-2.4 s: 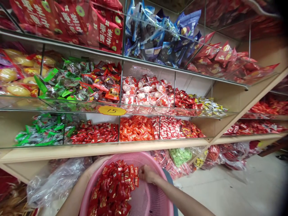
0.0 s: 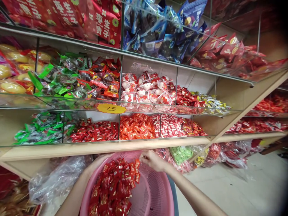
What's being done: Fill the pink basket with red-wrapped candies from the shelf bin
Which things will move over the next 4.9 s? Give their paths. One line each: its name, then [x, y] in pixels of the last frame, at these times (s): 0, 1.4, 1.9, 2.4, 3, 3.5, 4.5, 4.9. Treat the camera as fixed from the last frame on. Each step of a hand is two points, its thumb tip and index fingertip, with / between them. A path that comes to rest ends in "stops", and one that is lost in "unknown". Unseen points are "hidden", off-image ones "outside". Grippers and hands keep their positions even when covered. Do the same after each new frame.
red-wrapped candy: [137, 163] [140, 169] [139, 175] [138, 173] [141, 172] [141, 172] hidden hidden
red-wrapped candy: hidden hidden hidden hidden hidden [125, 120] [139, 166] [137, 164]
right hand: [141, 159]/[141, 163] [135, 190]/[132, 174] [141, 177]/[139, 172] [141, 173]/[139, 174] [131, 126]/[129, 124] [127, 122]/[123, 122] [143, 163]/[142, 166] [140, 161]/[137, 163]

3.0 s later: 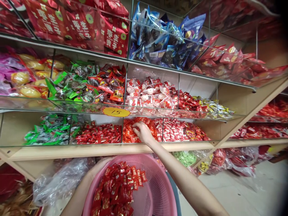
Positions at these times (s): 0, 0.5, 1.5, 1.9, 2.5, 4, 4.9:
red-wrapped candy: hidden [128, 123] [141, 170] [139, 167] [139, 169] [139, 169] hidden
red-wrapped candy: hidden hidden hidden hidden hidden [147, 138] [134, 168]
right hand: [134, 129]/[132, 127] [130, 125]/[126, 125] [145, 167]/[144, 170] [142, 165]/[139, 167] [132, 151]/[133, 155] [147, 137]/[147, 142] [135, 165]/[136, 167]

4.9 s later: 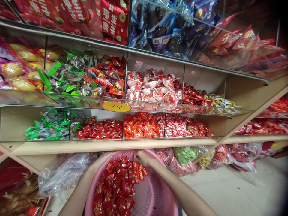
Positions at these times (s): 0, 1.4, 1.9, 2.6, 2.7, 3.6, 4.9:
red-wrapped candy: hidden hidden [130, 130] [137, 133] [138, 138] [137, 166] hidden
right hand: [136, 160]/[137, 162] [129, 133]/[130, 132] [130, 132]/[130, 131] [139, 131]/[137, 132] [141, 139]/[140, 140] [139, 170]/[139, 171] [145, 128]/[146, 127]

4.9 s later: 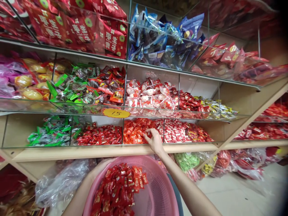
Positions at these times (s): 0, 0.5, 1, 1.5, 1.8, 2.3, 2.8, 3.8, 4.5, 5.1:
red-wrapped candy: [145, 133] [145, 136] [144, 135] [143, 168] [140, 170] [138, 166] [134, 168] hidden hidden hidden
right hand: [144, 134]/[145, 132] [144, 136]/[144, 135] [144, 134]/[143, 136] [148, 164]/[147, 167] [143, 168]/[143, 172] [141, 164]/[139, 166] [136, 167]/[134, 168] [147, 134]/[150, 137] [149, 136]/[150, 138] [150, 134]/[151, 138]

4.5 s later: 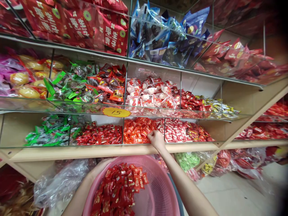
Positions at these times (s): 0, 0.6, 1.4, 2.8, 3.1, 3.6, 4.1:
red-wrapped candy: [150, 134] [151, 133] [156, 134] [138, 169] [137, 170] [144, 169] [140, 171]
right hand: [150, 135]/[150, 138] [151, 133]/[151, 137] [154, 134]/[153, 136] [141, 173]/[139, 173] [141, 178]/[137, 176] [148, 174]/[147, 173] [143, 176]/[141, 176]

